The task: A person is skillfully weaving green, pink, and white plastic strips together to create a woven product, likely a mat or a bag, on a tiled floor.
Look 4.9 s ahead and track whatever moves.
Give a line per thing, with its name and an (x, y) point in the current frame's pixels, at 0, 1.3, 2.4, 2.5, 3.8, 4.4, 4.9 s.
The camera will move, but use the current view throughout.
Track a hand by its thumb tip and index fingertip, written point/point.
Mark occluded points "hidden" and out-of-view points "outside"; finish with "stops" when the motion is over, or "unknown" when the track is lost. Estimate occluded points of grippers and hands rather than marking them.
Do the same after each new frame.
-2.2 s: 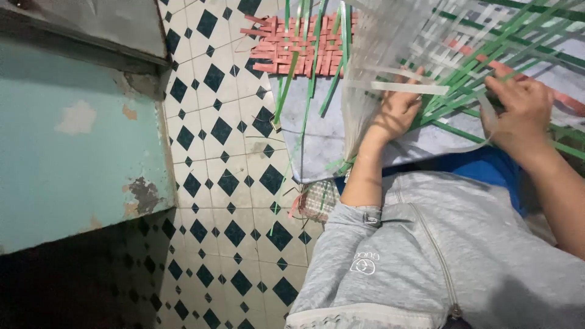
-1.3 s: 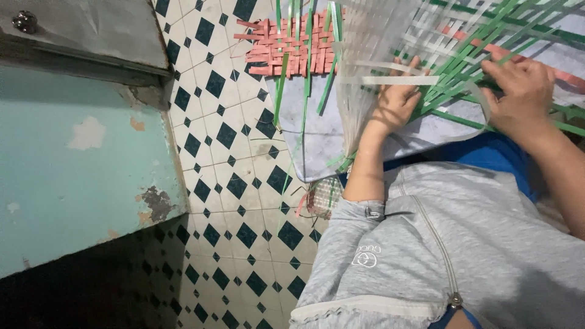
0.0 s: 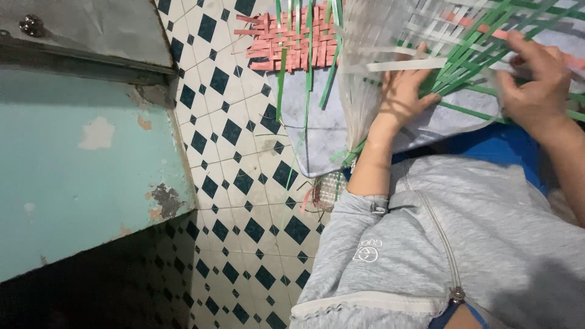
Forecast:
left hand: (439, 97)/(438, 57) (440, 96)/(438, 56) (467, 79)/(445, 44) (466, 78)/(445, 44) (466, 77)/(447, 44) (463, 77)/(447, 46) (457, 68)/(446, 44)
right hand: (507, 69)/(511, 37) (532, 22)/(538, 19) (520, 43)/(524, 34) (528, 40)/(535, 42) (514, 50)/(536, 47) (507, 53)/(523, 35) (503, 60)/(519, 21)

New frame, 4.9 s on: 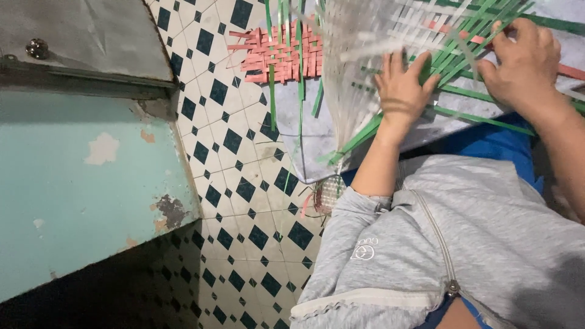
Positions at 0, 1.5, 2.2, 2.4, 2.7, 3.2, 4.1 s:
left hand: (439, 74)/(428, 52) (449, 70)/(430, 33) (447, 70)/(431, 39) (446, 71)/(431, 37) (446, 71)/(432, 38) (445, 90)/(439, 74) (453, 141)/(454, 135)
right hand: (483, 64)/(495, 28) (482, 67)/(479, 35) stops

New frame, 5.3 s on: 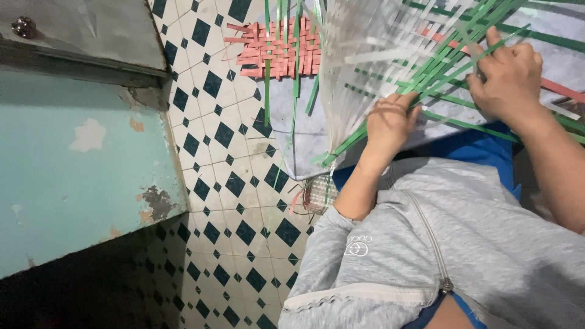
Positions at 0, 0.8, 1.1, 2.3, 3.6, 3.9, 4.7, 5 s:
left hand: (420, 107)/(413, 93) (438, 71)/(437, 66) (442, 74)/(434, 66) (451, 98)/(441, 60) (414, 84)/(428, 55) (413, 84)/(426, 57) (434, 80)/(430, 64) (439, 65)/(430, 36)

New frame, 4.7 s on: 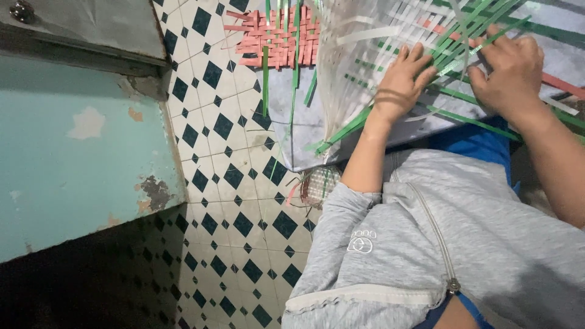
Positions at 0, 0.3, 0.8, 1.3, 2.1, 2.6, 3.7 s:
left hand: (434, 71)/(431, 56) (440, 56)/(432, 27) (462, 50)/(438, 21) (462, 43)/(433, 20) (468, 36)/(431, 18) (468, 35)/(431, 13) (467, 37)/(431, 11)

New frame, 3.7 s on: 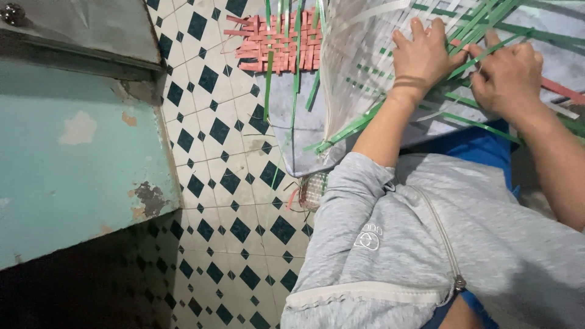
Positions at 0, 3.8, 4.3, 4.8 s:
woven panel of white, green and pink plastic strips: (417, 51) (402, 46) (397, 48) (405, 48)
left hand: (468, 47)/(432, 22) (451, 57)/(425, 39) (446, 59)/(420, 33) (451, 59)/(424, 33)

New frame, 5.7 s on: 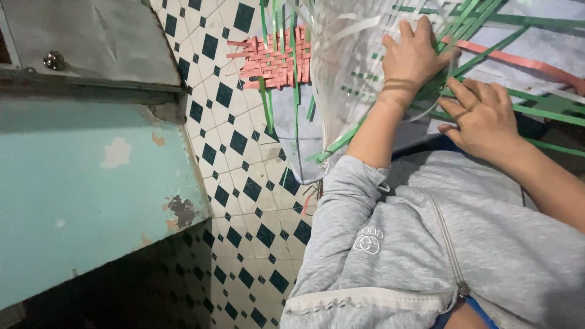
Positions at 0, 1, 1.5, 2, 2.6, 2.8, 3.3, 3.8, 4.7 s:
left hand: (456, 45)/(423, 34) (454, 53)/(419, 33) (453, 58)/(419, 29) (456, 57)/(421, 28) (446, 45)/(420, 26) (446, 42)/(419, 30) (443, 40)/(420, 29) (454, 44)/(422, 28) (436, 50)/(425, 25)
right hand: (441, 126)/(441, 101) (452, 60)/(476, 24) (458, 57)/(478, 13) (456, 64)/(467, 7) (455, 59)/(452, 4) (449, 62)/(448, 3) (456, 70)/(480, 4) (442, 72)/(447, 5) (436, 76)/(443, 27)

